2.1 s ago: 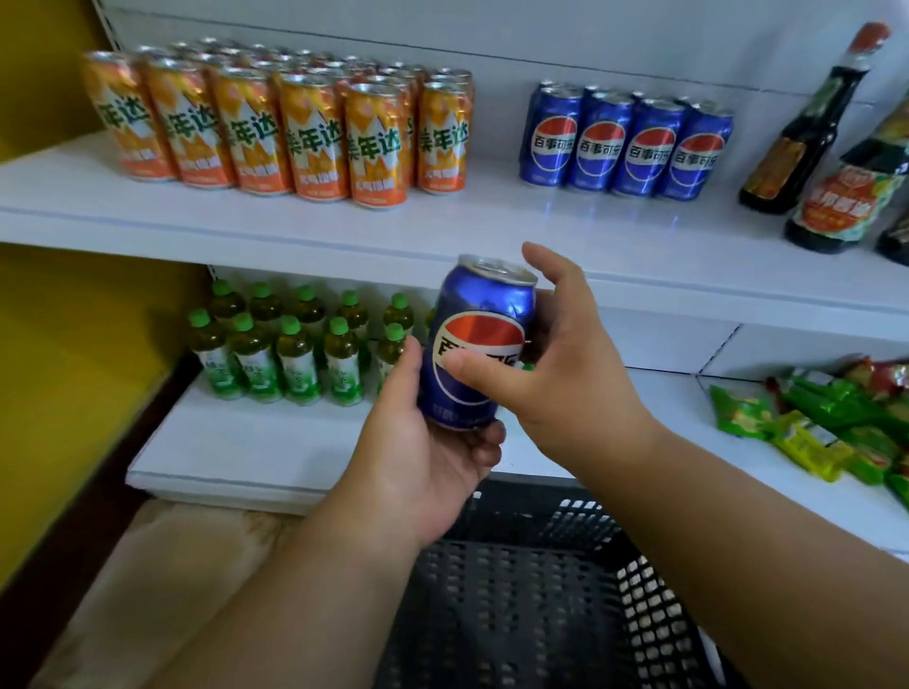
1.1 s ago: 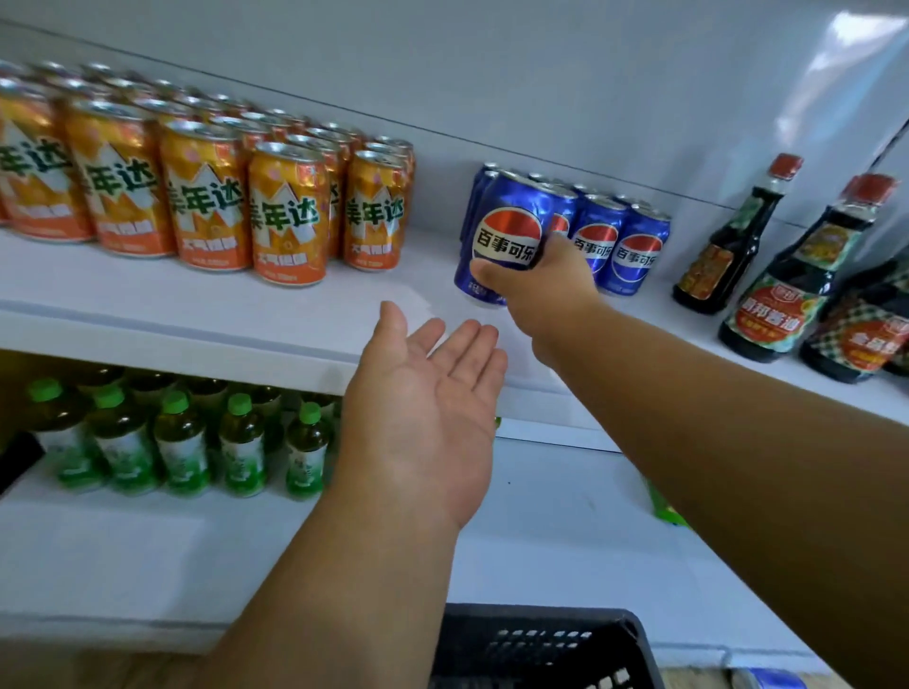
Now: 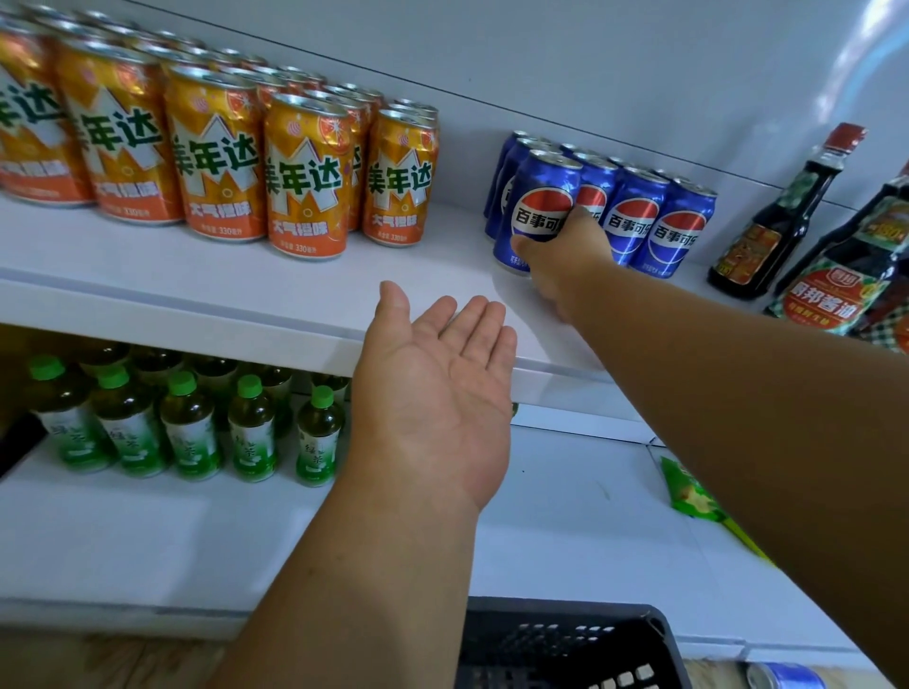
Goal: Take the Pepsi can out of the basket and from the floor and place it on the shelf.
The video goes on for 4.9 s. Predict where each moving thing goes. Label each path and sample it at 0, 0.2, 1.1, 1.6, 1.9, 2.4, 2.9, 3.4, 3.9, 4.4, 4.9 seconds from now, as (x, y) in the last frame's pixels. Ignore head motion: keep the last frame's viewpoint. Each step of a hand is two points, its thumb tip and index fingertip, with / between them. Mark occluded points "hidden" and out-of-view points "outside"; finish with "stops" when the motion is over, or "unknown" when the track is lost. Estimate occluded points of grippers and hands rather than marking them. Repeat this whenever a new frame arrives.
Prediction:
left hand: (403, 278)/(461, 300) (420, 277)/(476, 300) outside outside outside outside outside (900, 634)/(898, 654) outside/(809, 612) outside/(532, 681) (430, 651)/(531, 599)
right hand: (517, 231)/(543, 225) (515, 223)/(550, 223) outside outside outside outside outside (898, 661)/(897, 614) outside outside outside/(621, 468)

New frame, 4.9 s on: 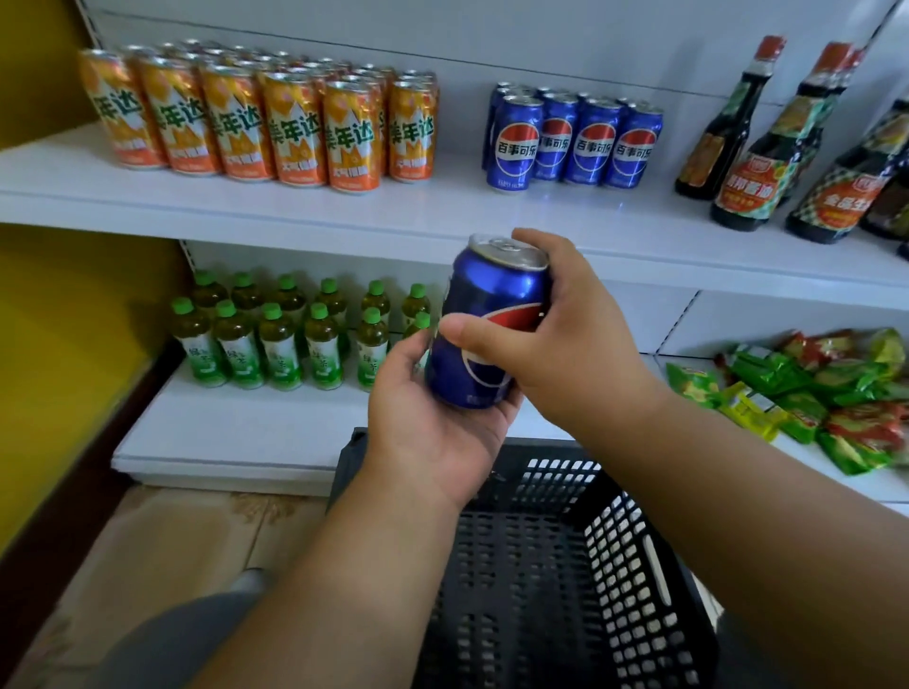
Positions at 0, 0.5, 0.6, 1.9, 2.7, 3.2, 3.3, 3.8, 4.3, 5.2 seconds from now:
blue Pepsi can: (486, 322) (561, 272) (581, 238) (564, 152) (562, 148) stops
blue Pepsi can: (746, 530) (746, 530) (746, 530) (746, 530) (746, 530) (746, 530) (746, 530) (746, 530) (746, 530) (779, 595)
left hand: (439, 330)/(488, 321) (514, 278)/(565, 270) (538, 252)/(580, 246) (559, 208)/(515, 157) (556, 202)/(529, 153) (800, 238)/(819, 179) (849, 275)/(872, 214) (878, 446)/(900, 419) (821, 506)/(821, 489) (804, 515)/(802, 502)
right hand: (442, 329)/(508, 231) (522, 303)/(573, 226) (550, 271)/(610, 206) (544, 163)/(578, 139) (554, 156)/(602, 128) (811, 231)/(873, 163) (870, 273)/outside (890, 445)/outside (776, 526)/(788, 515) (788, 570)/(804, 563)

